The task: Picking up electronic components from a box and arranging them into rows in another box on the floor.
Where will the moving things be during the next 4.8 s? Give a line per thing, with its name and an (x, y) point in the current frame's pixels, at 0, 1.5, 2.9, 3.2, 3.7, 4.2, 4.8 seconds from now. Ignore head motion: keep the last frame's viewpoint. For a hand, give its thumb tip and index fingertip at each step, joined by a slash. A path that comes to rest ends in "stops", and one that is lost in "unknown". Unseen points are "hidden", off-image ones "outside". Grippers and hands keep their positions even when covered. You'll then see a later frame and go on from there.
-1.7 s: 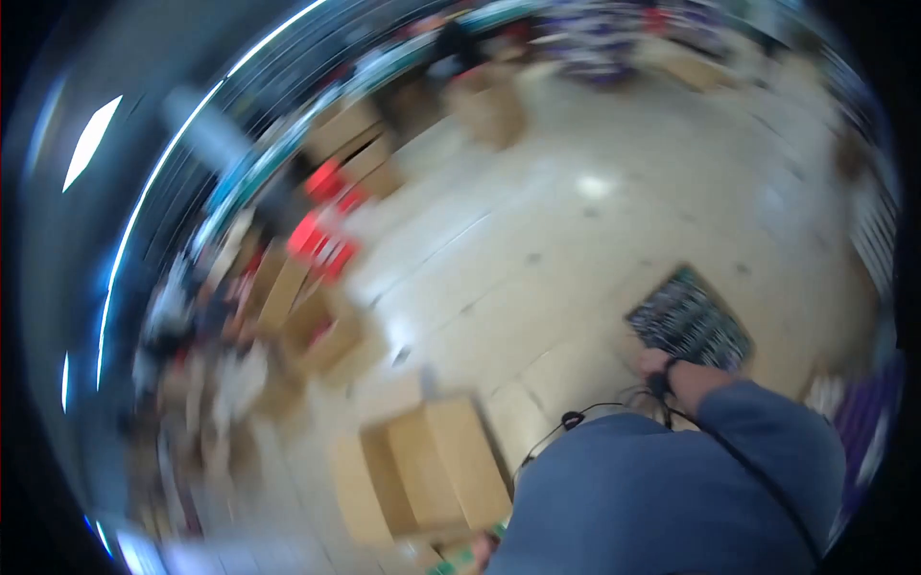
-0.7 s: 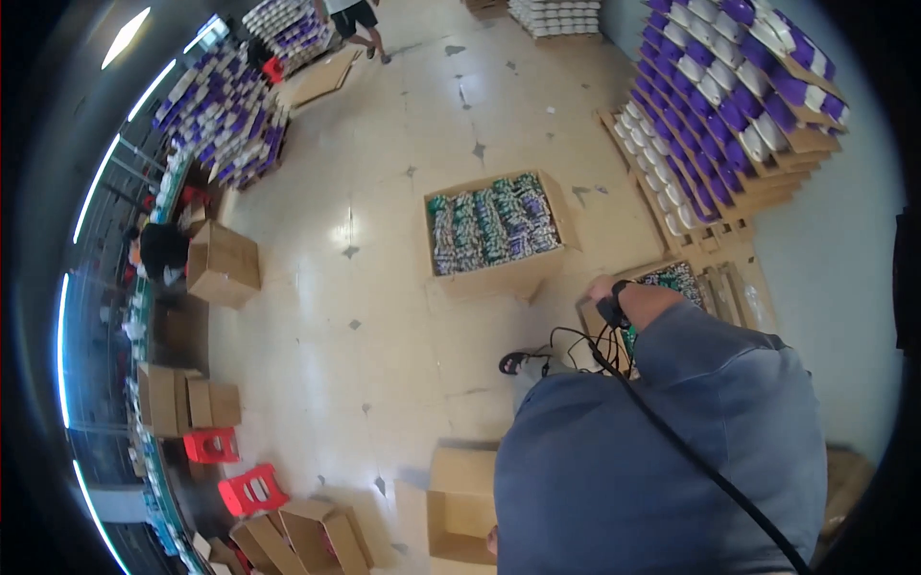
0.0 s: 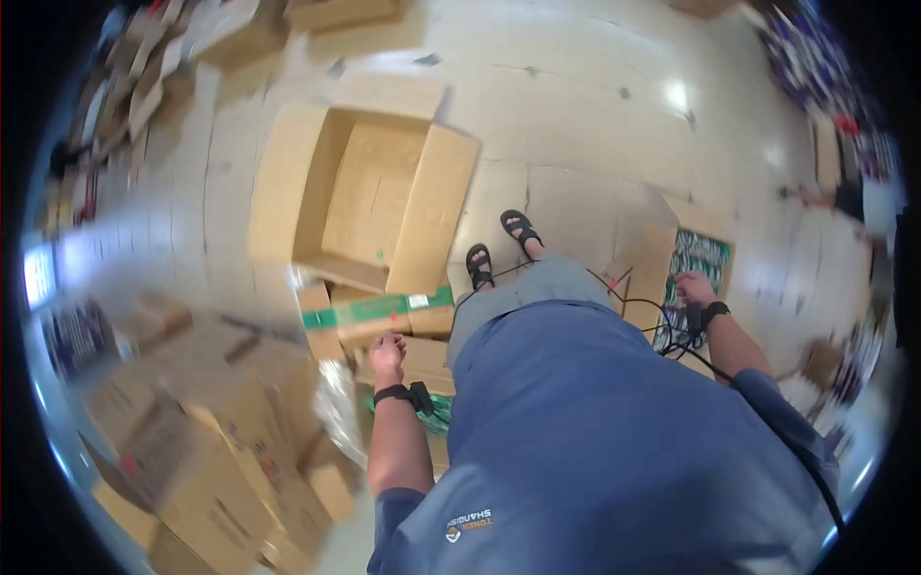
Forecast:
round green motor stator: hidden hidden hidden (394, 408) (364, 356) (363, 277) (367, 266)
round green motor stator: hidden hidden hidden hidden (373, 355) (384, 303) (382, 322)
left hand: (389, 334)/(393, 331) (451, 377)/(448, 377) (453, 380)/(450, 377) (452, 376)/(448, 375) (439, 384)/(421, 392) (380, 305)/(377, 295) (381, 322)/(376, 318)
right hand: (678, 283)/(672, 280) (409, 397)/(408, 396) (416, 384)/(408, 385) (402, 405)/(393, 402) (379, 355)/(368, 352) (377, 279)/(368, 280) (371, 268)/(366, 268)

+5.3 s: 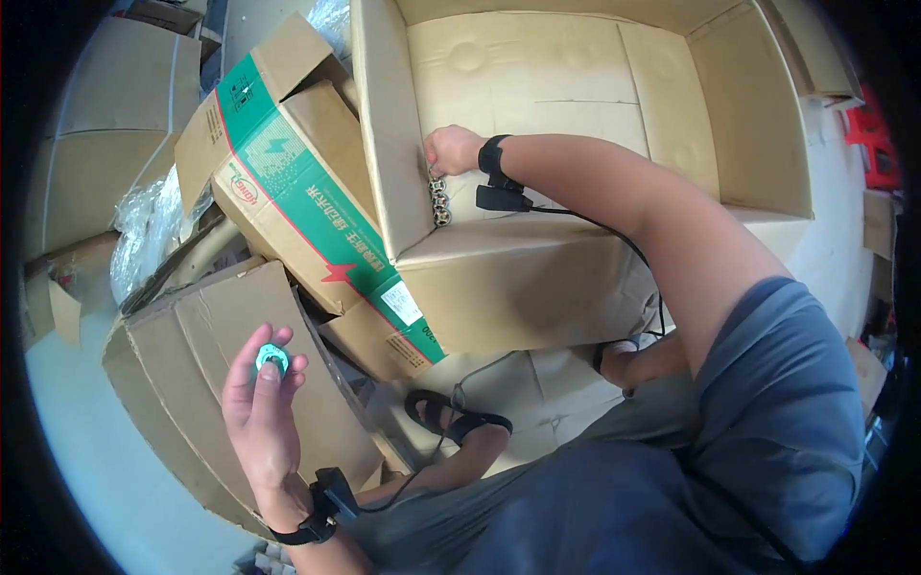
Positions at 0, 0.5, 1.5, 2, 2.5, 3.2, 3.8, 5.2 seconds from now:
round green motor stator: (272, 361) (277, 353) (286, 337) (284, 336) (292, 329) (290, 331) (292, 328) (352, 246)
round green motor stator: hidden hidden hidden (463, 158) (436, 137) (453, 123) (438, 132) hidden
right hand: (437, 175)/(435, 161) (456, 163)/(445, 153) (438, 175)/(440, 161) (472, 163)/(459, 150) (440, 147)/(429, 134) (458, 125)/(454, 117) (443, 128)/(437, 119) (375, 258)/(343, 233)

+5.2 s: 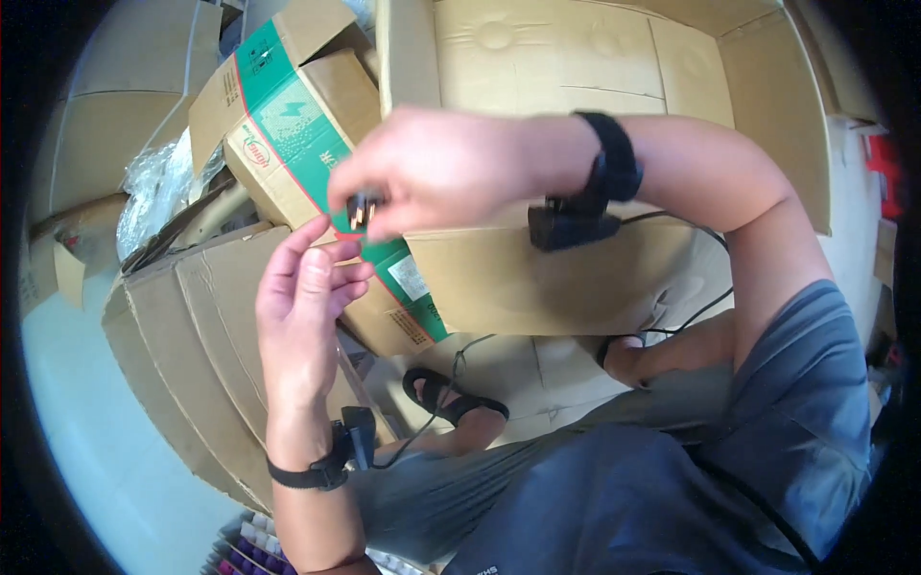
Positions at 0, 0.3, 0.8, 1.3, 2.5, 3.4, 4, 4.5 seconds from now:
round green motor stator: (363, 210) (468, 76) (454, 109) (459, 98) hidden hidden hidden hidden
round green motor stator: hidden hidden hidden hidden hidden hidden (179, 369) (140, 301)
left hand: (322, 246)/(331, 227) (305, 251)/(320, 233) (317, 252)/(329, 235) (314, 250)/(325, 234) (132, 413)/(134, 409) (209, 378)/(198, 366) (184, 375)/(175, 363) (104, 325)/(105, 250)
right hand: (386, 224)/(354, 196) (469, 90)/(465, 74) (453, 112)/(456, 100) (464, 104)/(467, 98) (468, 50)/(466, 44) outside (287, 53)/(287, 48) (145, 361)/(90, 330)

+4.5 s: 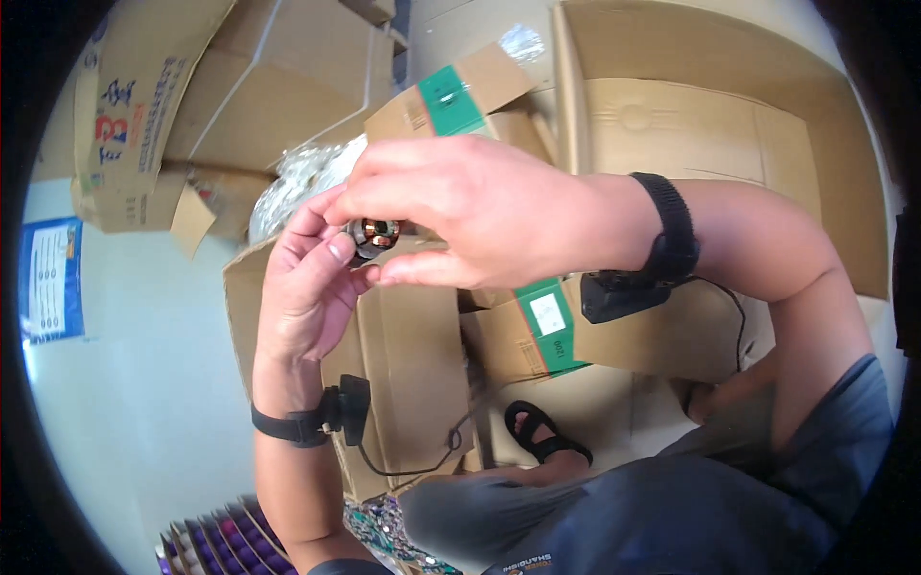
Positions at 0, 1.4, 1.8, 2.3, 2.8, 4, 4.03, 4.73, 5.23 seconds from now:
round green motor stator: (374, 234) (595, 169) stops
round green motor stator: (354, 250) (540, 171) (542, 143) (605, 112) (601, 153) hidden hidden hidden hidden
round green motor stator: hidden hidden hidden hidden hidden hidden hidden (328, 368) (315, 281)
left hand: (337, 235)/(347, 185) (533, 178)/(523, 162) (509, 162)/(514, 157) (517, 170)/(527, 172) (524, 170)/(534, 171) (333, 369)/(327, 349) (334, 373)/(329, 352) (325, 380)/(318, 363) (289, 281)/(293, 260)
right hand: (394, 267)/(352, 222) (579, 130)/(573, 119) (548, 162)/(529, 139) (597, 116)/(600, 116) (598, 156)/(598, 147) (654, 122)/(651, 124) (655, 122)/(651, 124) (653, 119)/(652, 119) (517, 106)/(507, 90)

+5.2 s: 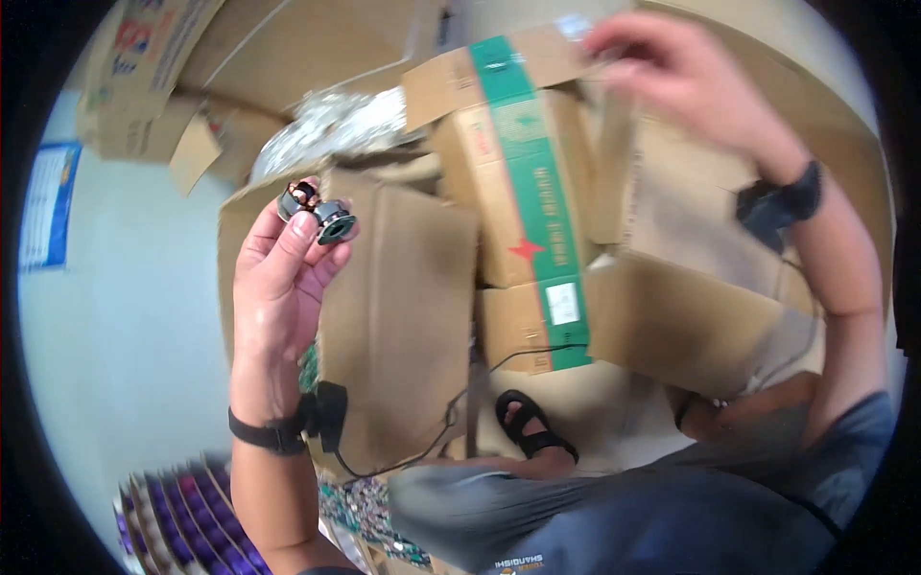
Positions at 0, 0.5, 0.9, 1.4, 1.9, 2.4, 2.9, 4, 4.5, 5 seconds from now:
round green motor stator: (334, 223) (614, 105) (646, 125) (624, 141) (633, 145) stops
round green motor stator: (298, 200) (563, 105) (542, 129) (535, 133) (569, 143) (617, 118) (637, 75) (620, 125) (623, 132) (621, 136)
left hand: (307, 215)/(312, 193) (579, 112)/(563, 108) (549, 134)/(547, 129) (539, 136)/(538, 133) (569, 142)/(576, 144) (609, 136)/(619, 136) (669, 296)/(668, 296) (496, 266)/(485, 240) (535, 292)/(531, 261) (640, 353)/(649, 325)
right hand: (613, 73)/(595, 58) (626, 114)/(611, 97) (646, 134)/(648, 122) (633, 144)/(631, 135) (643, 101)/(638, 96) (632, 120)/(602, 94) (652, 76)/(615, 62) (626, 133)/(624, 126) (630, 140)/(627, 136) (644, 142)/(620, 133)

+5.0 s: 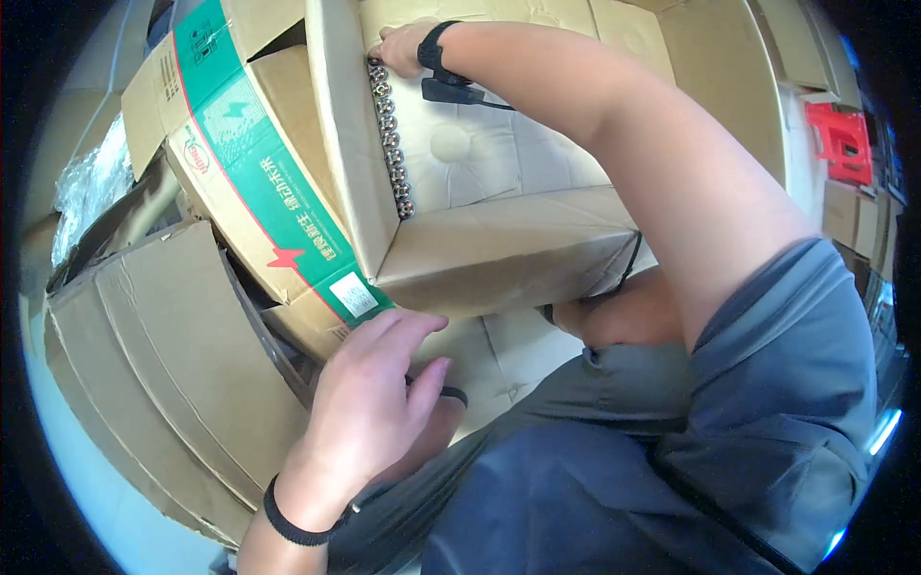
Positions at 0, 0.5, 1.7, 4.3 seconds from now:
left hand: (436, 363)/(435, 325) (518, 341)/(516, 316) (641, 262)/(656, 229) unknown
right hand: (404, 59)/(375, 58) (401, 65)/(399, 59) (423, 34)/(392, 15) (239, 398)/(212, 367)

